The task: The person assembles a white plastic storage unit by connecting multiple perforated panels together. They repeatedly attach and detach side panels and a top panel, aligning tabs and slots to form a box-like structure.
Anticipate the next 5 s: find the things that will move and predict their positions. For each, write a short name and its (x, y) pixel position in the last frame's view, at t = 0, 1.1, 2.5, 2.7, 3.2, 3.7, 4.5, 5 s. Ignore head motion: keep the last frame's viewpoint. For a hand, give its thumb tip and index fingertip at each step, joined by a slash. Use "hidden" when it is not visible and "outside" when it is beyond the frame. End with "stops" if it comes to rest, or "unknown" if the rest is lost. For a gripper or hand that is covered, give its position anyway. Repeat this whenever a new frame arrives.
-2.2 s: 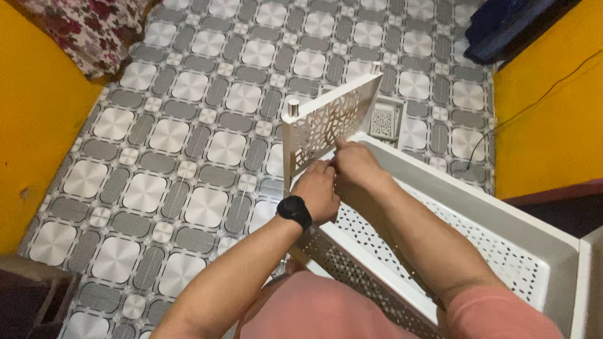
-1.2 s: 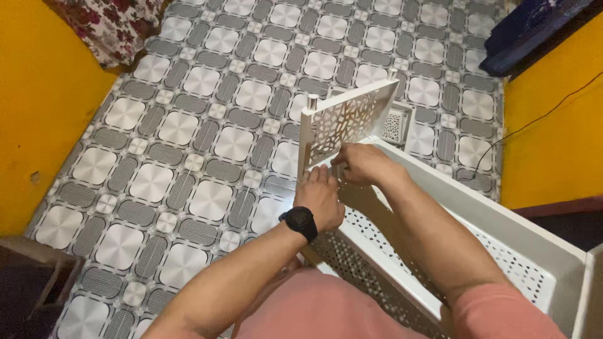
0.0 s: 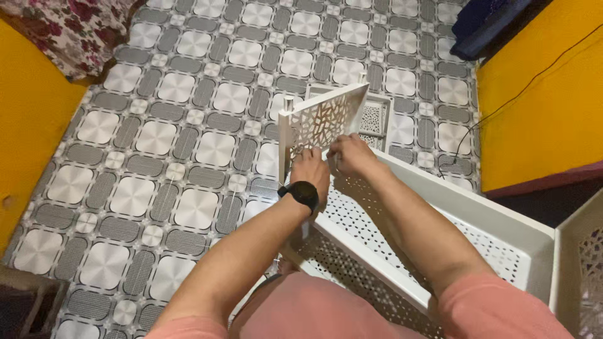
left hand: (320, 181)/(316, 170) (324, 166)/(322, 156) (331, 164)/(330, 144) (331, 169)/(330, 142) (330, 168)/(328, 151) (328, 180)/(325, 153) (326, 187)/(315, 172) (326, 189)/(313, 171)
right hand: (339, 154)/(329, 155) (351, 145)/(351, 129) (335, 136)/(360, 134) (335, 137)/(365, 143) (336, 144)/(337, 135) (338, 145)/(331, 139) (331, 152)/(319, 147) (325, 163)/(315, 157)

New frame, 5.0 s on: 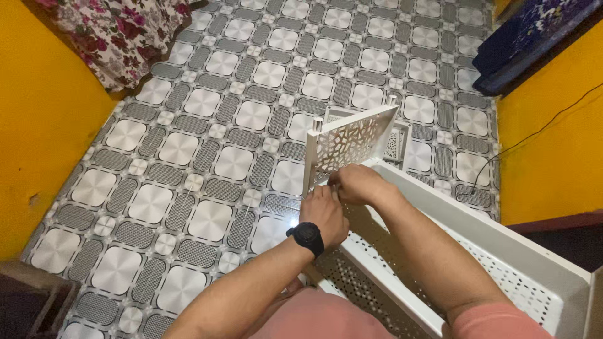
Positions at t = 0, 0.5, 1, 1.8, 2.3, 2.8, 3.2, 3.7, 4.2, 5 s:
white perforated plastic storage rack: (413, 247) (415, 249) (407, 245) (404, 244) (400, 237) (399, 242) (397, 240) (396, 238) (404, 242) (410, 249)
left hand: (342, 218)/(330, 198) (337, 216)/(330, 199) (338, 207)/(331, 193) (339, 206)/(337, 189) (348, 193)/(346, 184) (351, 183)/(348, 172) (347, 188)/(348, 172) (347, 193)/(345, 171) (348, 220)/(341, 194) (348, 221)/(340, 201)
right hand: (342, 190)/(333, 183) (339, 189)/(328, 182) (352, 182)/(340, 176) (369, 168)/(362, 166) (363, 157)/(384, 164) (368, 152)/(381, 156) (366, 152)/(382, 156) (356, 163)/(384, 160) (353, 166)/(379, 164) (362, 178)/(355, 173)

